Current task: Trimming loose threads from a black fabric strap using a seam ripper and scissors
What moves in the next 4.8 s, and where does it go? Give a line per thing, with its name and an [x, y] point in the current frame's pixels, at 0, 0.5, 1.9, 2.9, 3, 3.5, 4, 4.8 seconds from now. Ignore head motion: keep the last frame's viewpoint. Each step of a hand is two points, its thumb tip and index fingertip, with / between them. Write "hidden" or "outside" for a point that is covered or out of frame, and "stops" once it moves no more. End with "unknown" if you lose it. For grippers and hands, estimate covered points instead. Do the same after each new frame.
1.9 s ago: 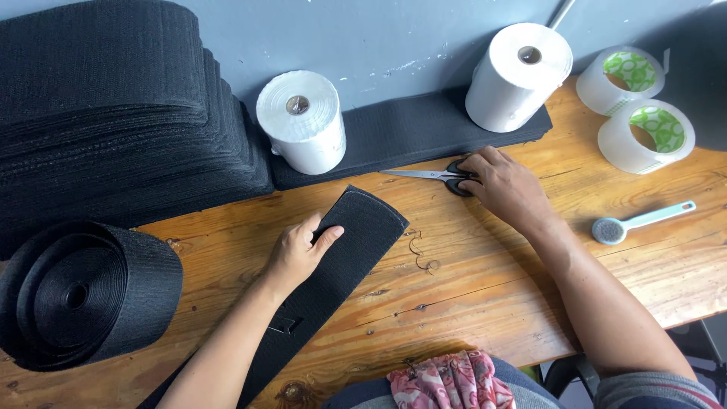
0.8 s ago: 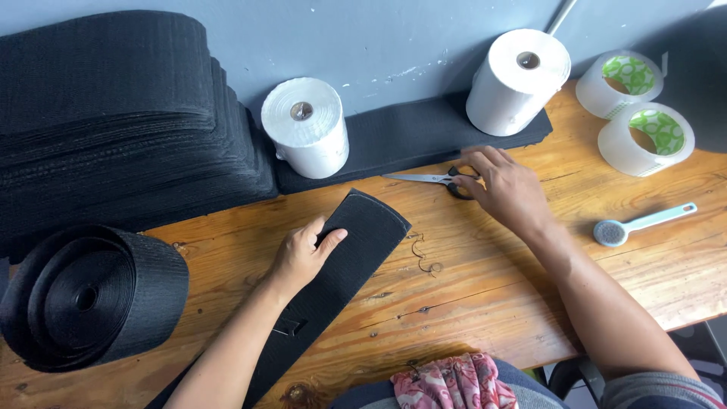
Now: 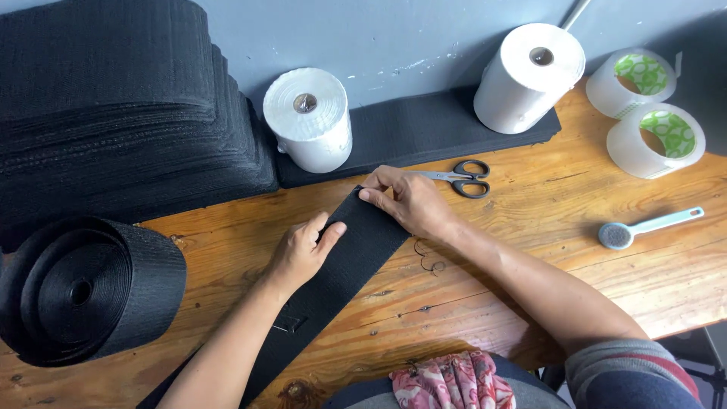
right hand: [363, 192]/[365, 194] [368, 195]/[368, 192] [393, 229]/[392, 224] [425, 198]/[424, 200] [422, 204]/[420, 207] [411, 222]/[414, 231] [421, 218]/[424, 221] [471, 189]/[474, 170]

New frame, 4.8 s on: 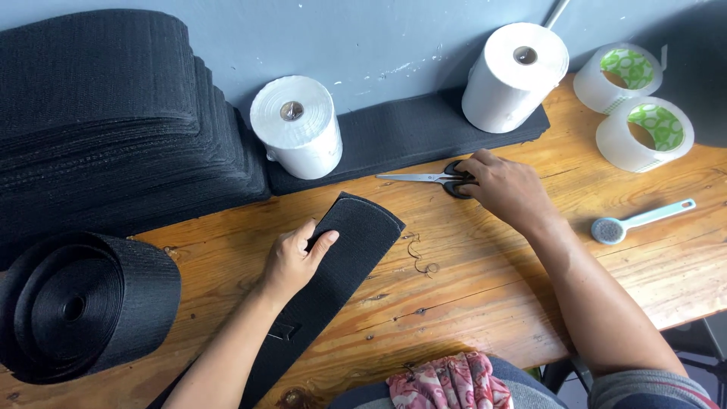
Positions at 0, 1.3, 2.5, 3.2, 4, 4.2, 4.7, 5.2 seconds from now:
black fabric strap: [310, 295] [310, 295] [293, 288] [279, 289] stops
black-handled scissors: [438, 178] [479, 175] [437, 181] [418, 177] [413, 187] [426, 180] [429, 179] [416, 182]
left hand: [335, 234]/[316, 246] [333, 235]/[318, 244] [319, 223]/[308, 232] [289, 216]/[289, 223] [283, 216]/[286, 214] [284, 216]/[287, 215] stops
right hand: [461, 190]/[463, 171] [499, 182]/[506, 176] [455, 191]/[457, 173] [437, 187]/[439, 171] [436, 191]/[437, 178] [446, 190]/[448, 174] [447, 190]/[449, 174] [434, 193]/[435, 177]

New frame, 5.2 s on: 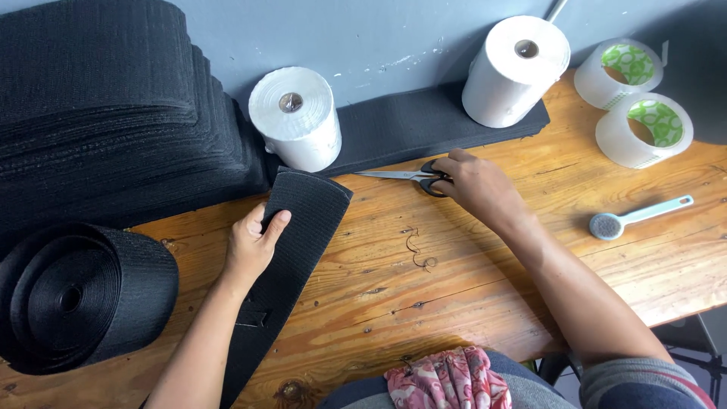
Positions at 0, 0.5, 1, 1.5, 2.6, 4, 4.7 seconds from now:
black fabric strap: [276, 279] [276, 280] [292, 283] [309, 277] stops
black-handled scissors: [416, 176] [411, 177] [417, 186] [438, 170] [436, 181] stops
left hand: [284, 210]/[287, 212] [285, 208]/[288, 211] [309, 209]/[303, 218] [335, 210]/[320, 220] [337, 212]/[322, 220] [337, 212]/[325, 215] [335, 211]/[328, 216]
right hand: [433, 187]/[435, 172] [430, 184]/[431, 168] [439, 199]/[437, 189] [457, 187]/[459, 169] [393, 209]/[398, 217] [405, 192]/[406, 192] [400, 202]/[406, 202]

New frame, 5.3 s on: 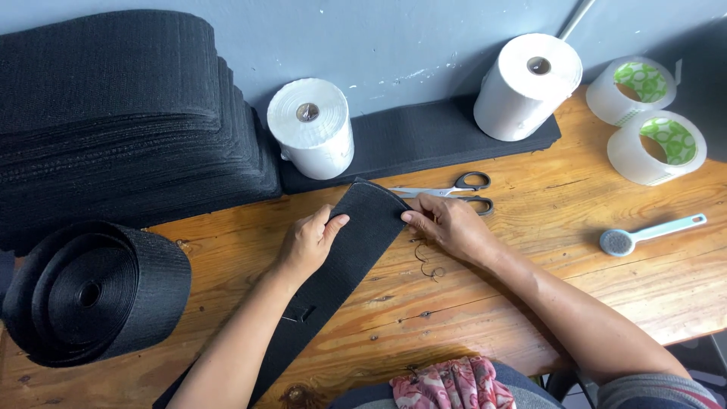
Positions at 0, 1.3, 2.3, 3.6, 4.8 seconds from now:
right hand: [406, 214]/[415, 222] [406, 213]/[407, 215] [476, 205]/[476, 182] [471, 221]/[479, 197] [464, 221]/[470, 194]

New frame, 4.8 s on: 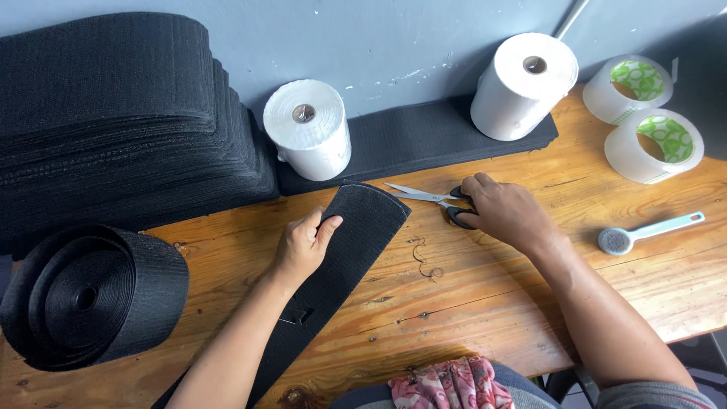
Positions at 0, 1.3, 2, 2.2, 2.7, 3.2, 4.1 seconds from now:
black-handled scissors: [440, 199] [439, 200] [438, 198] [439, 199] [437, 197] [435, 195] [455, 187]
right hand: [463, 221]/[469, 194] [463, 221]/[469, 195] [461, 217]/[468, 195] [459, 217]/[467, 194] [457, 215]/[466, 193] [458, 215]/[464, 194] [479, 205]/[485, 181]

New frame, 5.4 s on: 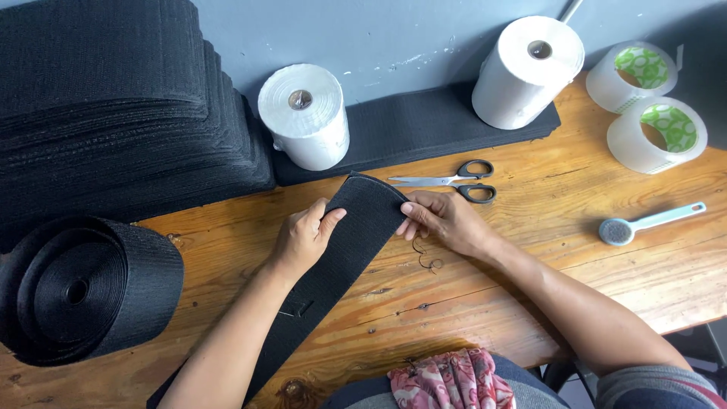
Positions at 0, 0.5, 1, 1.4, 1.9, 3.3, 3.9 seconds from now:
right hand: [403, 207]/[395, 217] [402, 205]/[395, 215] [406, 205]/[397, 211] [406, 205]/[401, 216] [404, 204]/[403, 212] [410, 200]/[405, 201] [412, 202]/[410, 202]

